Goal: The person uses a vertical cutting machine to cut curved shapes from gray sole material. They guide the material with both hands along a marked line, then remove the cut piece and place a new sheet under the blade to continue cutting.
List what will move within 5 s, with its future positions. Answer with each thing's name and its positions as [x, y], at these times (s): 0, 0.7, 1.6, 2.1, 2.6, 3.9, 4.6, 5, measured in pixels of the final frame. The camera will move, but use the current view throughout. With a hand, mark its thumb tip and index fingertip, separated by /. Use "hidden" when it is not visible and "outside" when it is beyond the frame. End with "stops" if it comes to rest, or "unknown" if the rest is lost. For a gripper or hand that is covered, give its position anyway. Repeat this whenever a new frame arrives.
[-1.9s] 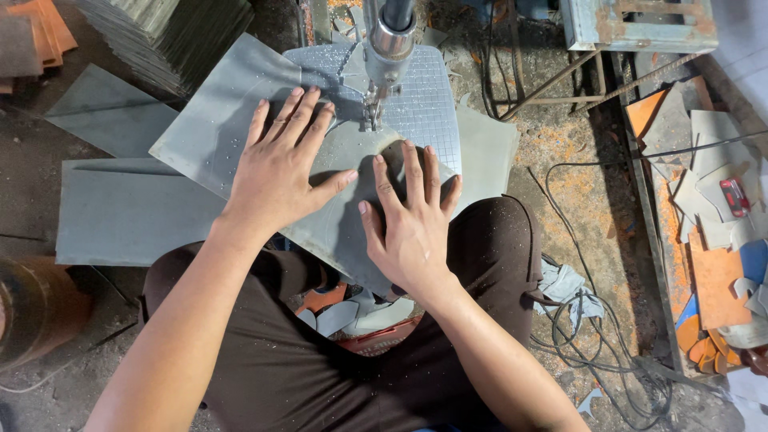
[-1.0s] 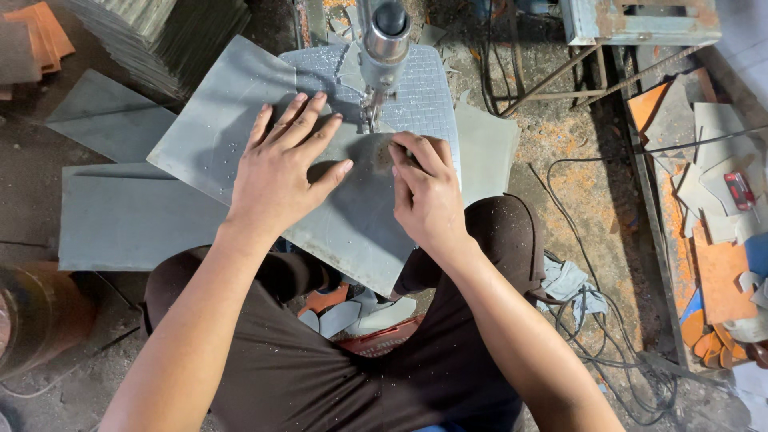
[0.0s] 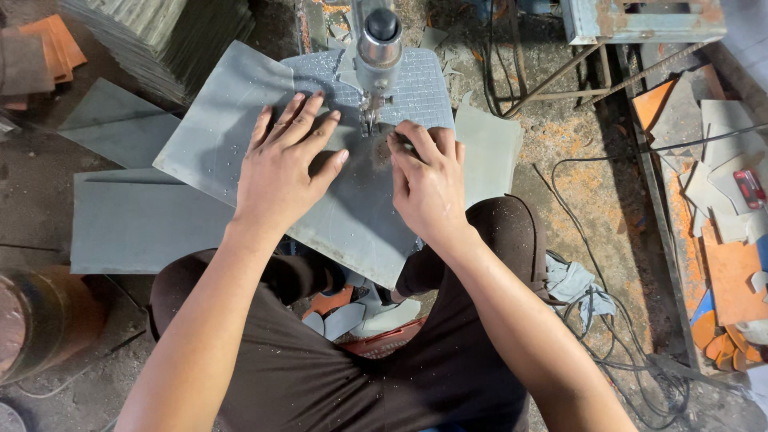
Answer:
gray sole material sheet with a tan stain: [313, 173] [312, 172] [310, 167] [310, 166] [310, 163] [312, 181] [319, 200] [308, 205]
left hand: [343, 155]/[334, 117] [342, 150]/[333, 116] [339, 147]/[330, 114] [339, 144]/[330, 110] [338, 141]/[330, 109] [339, 160]/[334, 128] [348, 185]/[331, 148] [337, 192]/[338, 153]
right hand: [400, 164]/[389, 142] [381, 248]/[414, 189] [382, 227]/[414, 168] [384, 219]/[414, 163] [382, 217]/[412, 158] [381, 239]/[412, 180] [402, 248]/[423, 189] [363, 284]/[403, 227]

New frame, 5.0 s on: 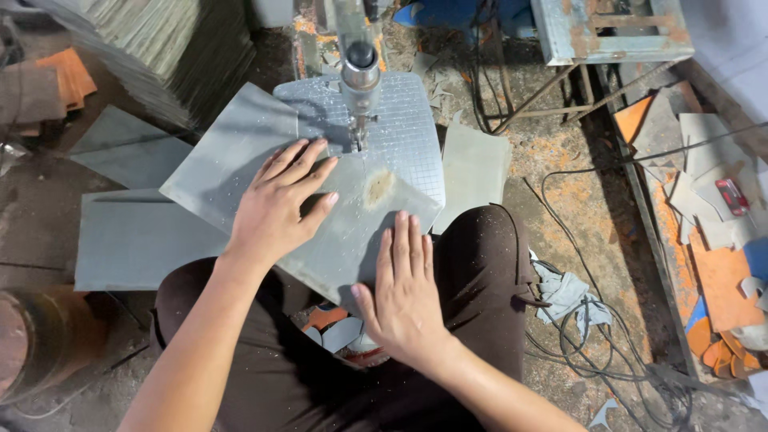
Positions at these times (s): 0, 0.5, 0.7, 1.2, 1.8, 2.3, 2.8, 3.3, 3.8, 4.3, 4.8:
gray sole material sheet with a tan stain: [306, 206] [327, 232] [351, 240] [353, 245] [353, 245] [350, 243] [348, 238] stops
left hand: [333, 195]/[333, 159] [345, 233]/[324, 191] [360, 270]/[338, 207] [362, 286]/[340, 218] [362, 287]/[340, 217] [373, 285]/[342, 209] [374, 270]/[347, 202] [373, 266]/[347, 198] [373, 263]/[347, 196] stops
right hand: [357, 281]/[394, 227] [403, 238]/[418, 191] [414, 215]/[422, 169] [393, 220]/[394, 167] [375, 201]/[374, 153] [372, 191]/[381, 141] [411, 187]/[406, 144] [409, 182]/[405, 140] [409, 180]/[405, 139] [409, 176]/[403, 134] [409, 180]/[405, 140]

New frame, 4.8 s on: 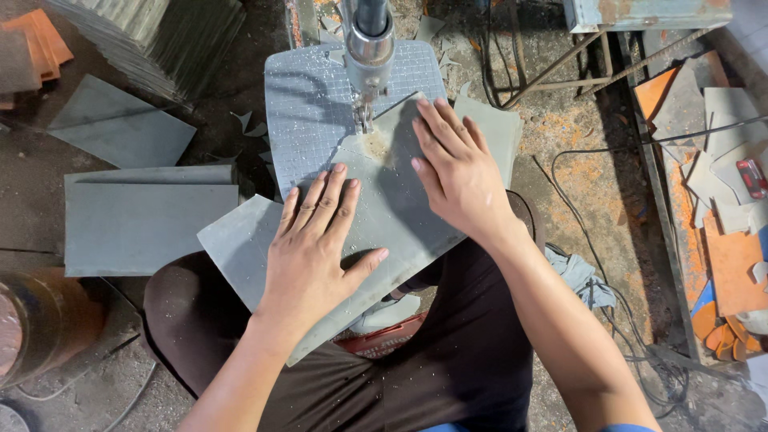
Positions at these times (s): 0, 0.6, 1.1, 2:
left hand: [383, 253]/[351, 181] [384, 248]/[354, 179] [382, 242]/[351, 174] [377, 233]/[350, 168]
right hand: [417, 166]/[413, 122] [418, 182]/[414, 138] [418, 177]/[413, 141] [416, 171]/[413, 137]

